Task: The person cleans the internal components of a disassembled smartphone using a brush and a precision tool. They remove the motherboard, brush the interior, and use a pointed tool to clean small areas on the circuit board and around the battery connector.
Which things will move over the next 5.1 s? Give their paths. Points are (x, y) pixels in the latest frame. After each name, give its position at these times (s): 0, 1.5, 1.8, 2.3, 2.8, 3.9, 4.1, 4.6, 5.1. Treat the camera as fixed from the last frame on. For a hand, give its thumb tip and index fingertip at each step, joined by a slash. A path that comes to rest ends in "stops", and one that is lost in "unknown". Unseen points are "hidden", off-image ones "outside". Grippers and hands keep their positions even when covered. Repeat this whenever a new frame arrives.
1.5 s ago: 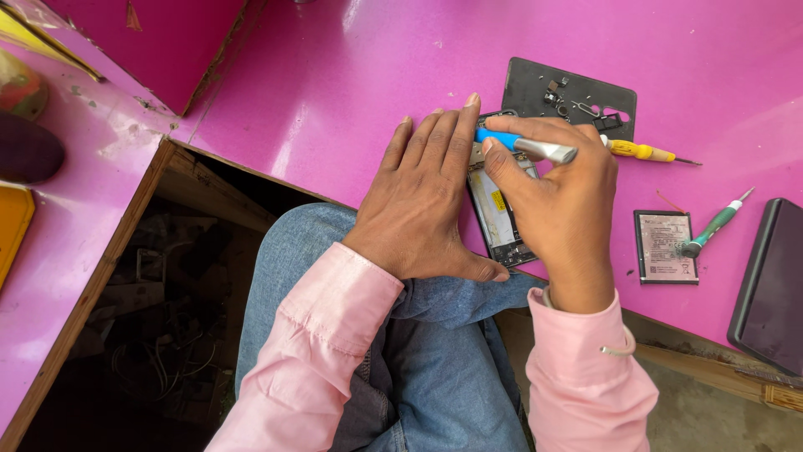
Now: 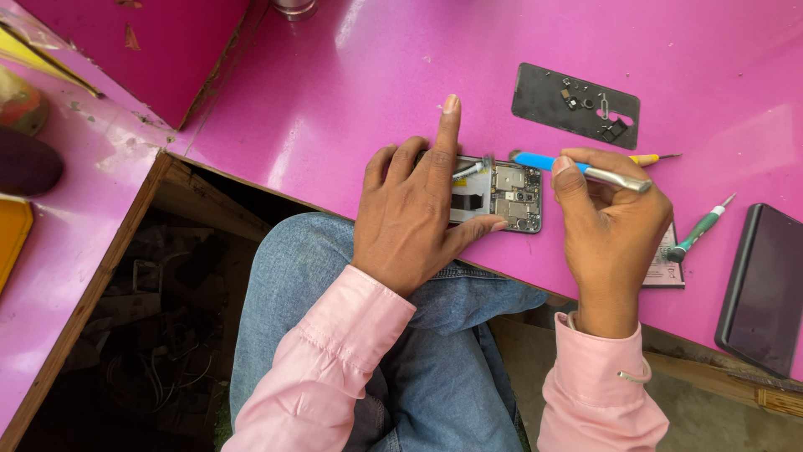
disassembled smartphone body: (467, 192) (465, 187) (465, 188) (485, 114) (553, 57) (420, 106) (411, 100) (405, 108) (405, 108)
blue-handled metal pry tool: (580, 169) (613, 228) (598, 223) (614, 233) (616, 237) (614, 236) (652, 231) outside (713, 90)
left hand: (505, 235)/(442, 102) (500, 238)/(454, 109) (494, 237)/(456, 111) (498, 157)/(474, 32) (524, 45)/(546, 6) (400, 112)/(414, 72) (414, 135)/(403, 47) (412, 138)/(393, 72) (414, 138)/(395, 73)
right hand: (566, 161)/(573, 155) (595, 203)/(596, 196) (573, 217)/(573, 211) (584, 222)/(579, 227) (589, 225)/(584, 225) (589, 225)/(579, 220) (697, 231)/(652, 197) outside/(795, 18) (704, 84)/(703, 69)

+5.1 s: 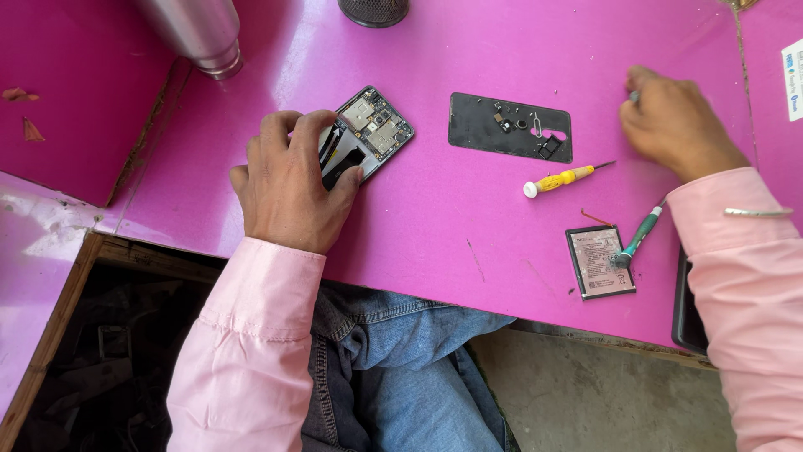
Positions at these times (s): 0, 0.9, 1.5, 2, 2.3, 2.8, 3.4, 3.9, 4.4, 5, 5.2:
disassembled smartphone body: (344, 151) (346, 150) (346, 151) (347, 152) (347, 150) (347, 152) (370, 189) (420, 227) (425, 233) stops
blue-handled metal pry tool: (635, 97) (570, 29) (529, 79) (563, 80) (571, 81) (581, 94) (554, 91) (732, 174) (596, 227) (579, 278) (567, 284)
left hand: (357, 178)/(328, 119) (359, 177)/(328, 120) (359, 178)/(331, 119) (359, 179)/(330, 120) (360, 179)/(331, 121) (359, 179)/(329, 121) (391, 206)/(353, 135) (472, 240)/(380, 150) (484, 279)/(399, 155) (481, 271)/(410, 157) (480, 274)/(408, 160)
right hand: (626, 93)/(624, 78) (553, 26)/(539, 14) (530, 78)/(496, 58) (557, 74)/(527, 51) (566, 78)/(538, 51) (575, 90)/(545, 64) (550, 86)/(517, 59) (705, 124)/(670, 111) (623, 218)/(588, 212) (544, 255)/(532, 233) (536, 254)/(521, 239)

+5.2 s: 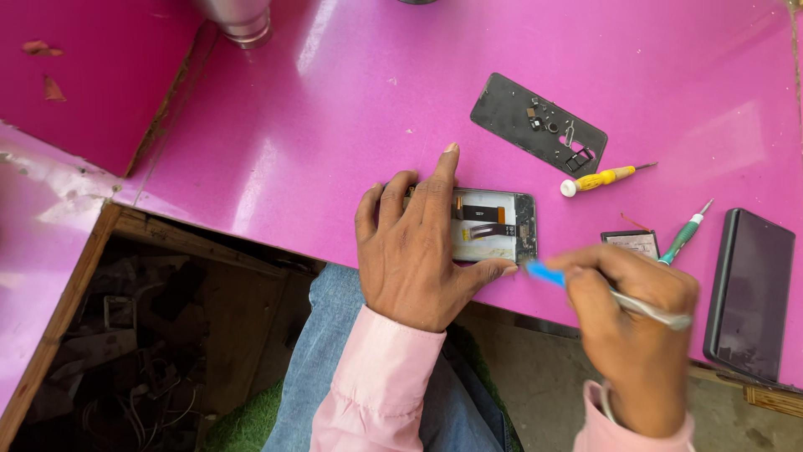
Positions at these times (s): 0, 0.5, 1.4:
blue-handled metal pry tool: (605, 293) (607, 276) (604, 276)

